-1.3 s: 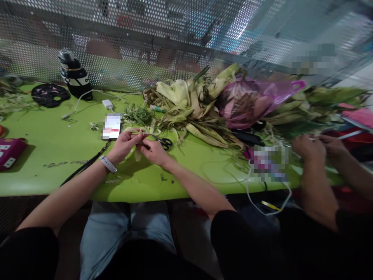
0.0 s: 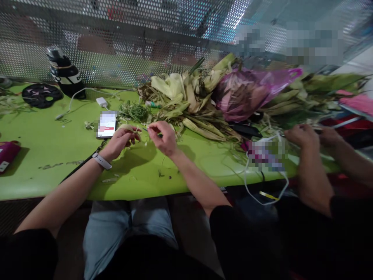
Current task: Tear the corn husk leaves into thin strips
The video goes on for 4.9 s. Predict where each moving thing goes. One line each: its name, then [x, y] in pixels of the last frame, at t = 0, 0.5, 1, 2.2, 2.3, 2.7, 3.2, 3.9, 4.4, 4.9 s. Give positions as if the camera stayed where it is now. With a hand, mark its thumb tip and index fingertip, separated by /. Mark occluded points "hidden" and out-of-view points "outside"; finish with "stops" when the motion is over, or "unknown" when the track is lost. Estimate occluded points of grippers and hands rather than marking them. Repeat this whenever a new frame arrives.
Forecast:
pale green corn husk piece: [143, 131] [140, 137] [142, 146] [143, 133] [142, 132] [138, 132] [139, 133] [139, 133] [143, 137] [142, 138]
left hand: [136, 135]/[138, 132] [141, 136]/[139, 143] [145, 147]/[140, 154] [141, 133]/[141, 137] [141, 132]/[140, 136] [137, 130]/[138, 134] [141, 136]/[139, 136] [140, 135]/[140, 138] [146, 145]/[144, 148] [144, 142]/[145, 147]
right hand: [146, 132]/[145, 133] [142, 136]/[144, 139] [145, 140]/[146, 142] [148, 126]/[149, 130] [149, 128]/[148, 132] [139, 137]/[140, 139] [139, 138]/[142, 140] [141, 136]/[140, 138] [145, 129]/[143, 134] [145, 130]/[144, 132]

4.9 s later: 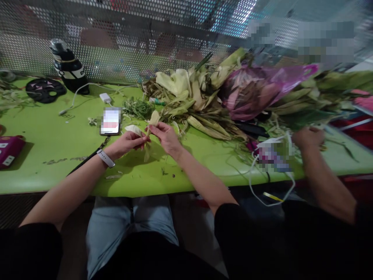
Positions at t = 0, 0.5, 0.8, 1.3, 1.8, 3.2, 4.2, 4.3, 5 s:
pale green corn husk piece: [146, 135] [142, 132] [143, 130] [142, 131] [139, 129] [142, 133] [144, 133] [144, 130] [141, 133]
left hand: [148, 139]/[149, 144] [141, 128]/[142, 135] [139, 126]/[142, 128] [140, 128]/[142, 132] [138, 125]/[140, 129] [141, 132]/[141, 142] [141, 131]/[141, 134] stops
right hand: [150, 126]/[148, 129] [147, 128]/[146, 132] [147, 132]/[148, 131] [143, 134]/[144, 138] [147, 132]/[150, 133] [148, 135]/[141, 128] [149, 127]/[153, 128] [150, 128]/[153, 129] [142, 137]/[143, 137]

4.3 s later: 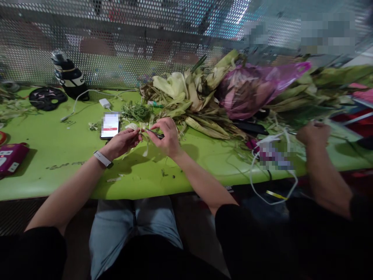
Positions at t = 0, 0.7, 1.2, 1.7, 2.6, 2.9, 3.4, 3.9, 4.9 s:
pale green corn husk piece: [143, 133] [140, 136] [141, 136] [134, 133] [141, 136] [144, 136] [148, 141] [148, 138] [142, 140]
left hand: [139, 132]/[140, 135] [139, 132]/[139, 135] [138, 130]/[141, 133] [140, 132]/[140, 135] [144, 141]/[145, 134] [144, 142]/[146, 135] [147, 148]/[152, 146] [147, 144]/[150, 133] [142, 138]/[143, 138]
right hand: [149, 131]/[152, 132] [142, 140]/[143, 140] [144, 138]/[145, 140] [137, 144]/[138, 147] [142, 138]/[148, 142] [150, 126]/[150, 139] [145, 133]/[148, 135] [148, 126]/[151, 131] [147, 130]/[150, 134]

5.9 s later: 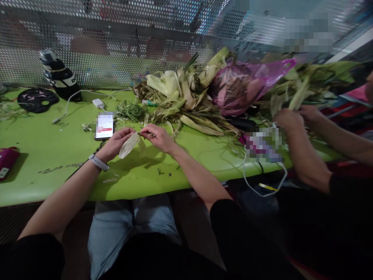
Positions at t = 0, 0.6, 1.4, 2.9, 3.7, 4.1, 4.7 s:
pale green corn husk piece: [135, 138] [145, 135] [146, 131] [138, 136] [143, 138] [145, 135] [131, 128]
left hand: [135, 134]/[135, 137] [136, 132]/[137, 139] [139, 135]/[136, 140] [139, 137]/[135, 143] [145, 147]/[142, 150] [142, 140]/[142, 147] [130, 126]/[133, 129]
right hand: [141, 135]/[140, 136] [139, 134]/[140, 137] [142, 130]/[142, 127] [138, 132]/[145, 139] [137, 129]/[145, 139] [145, 123]/[148, 135] [150, 124]/[148, 126]

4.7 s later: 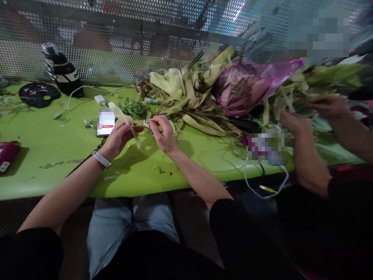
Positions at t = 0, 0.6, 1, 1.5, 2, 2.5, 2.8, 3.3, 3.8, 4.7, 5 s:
pale green corn husk piece: [133, 125] [136, 131] [138, 129] [138, 130] [135, 126] [135, 129] [138, 131] [139, 132] [142, 133] [134, 131] [137, 133]
left hand: [133, 123]/[135, 126] [140, 132]/[137, 138] [132, 124]/[130, 122] [136, 126]/[141, 134] [134, 126]/[134, 130] [136, 131]/[133, 135] [138, 134]/[136, 136] [135, 128]/[136, 131] [141, 135]/[140, 137] [137, 132]/[129, 137] [139, 140]/[135, 143]
right hand: [152, 122]/[150, 124] [148, 134]/[145, 133] [143, 128]/[146, 133] [139, 132]/[137, 128] [134, 142]/[133, 137] [140, 132]/[143, 132] [140, 131]/[146, 132] [140, 132]/[146, 132] [141, 130]/[144, 131] [138, 138]/[137, 138] [140, 135]/[141, 135]

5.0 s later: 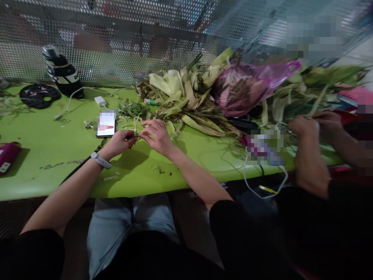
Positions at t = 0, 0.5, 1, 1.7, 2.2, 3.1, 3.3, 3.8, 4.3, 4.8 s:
left hand: [139, 141]/[135, 143] [140, 139]/[135, 142] [140, 140]/[136, 143] [140, 141]/[136, 144] [138, 140]/[137, 143] [139, 137]/[137, 128] [138, 135]/[137, 128] [137, 134]/[136, 129] [137, 135]/[136, 129] [135, 130]/[132, 125]
right hand: [140, 135]/[141, 136] [139, 137]/[141, 138] [138, 137]/[138, 137] [139, 134]/[141, 135] [139, 134]/[141, 135] [142, 128]/[146, 129] [142, 127]/[146, 129] [141, 129]/[145, 129] [142, 127]/[146, 129] [142, 128]/[140, 131]

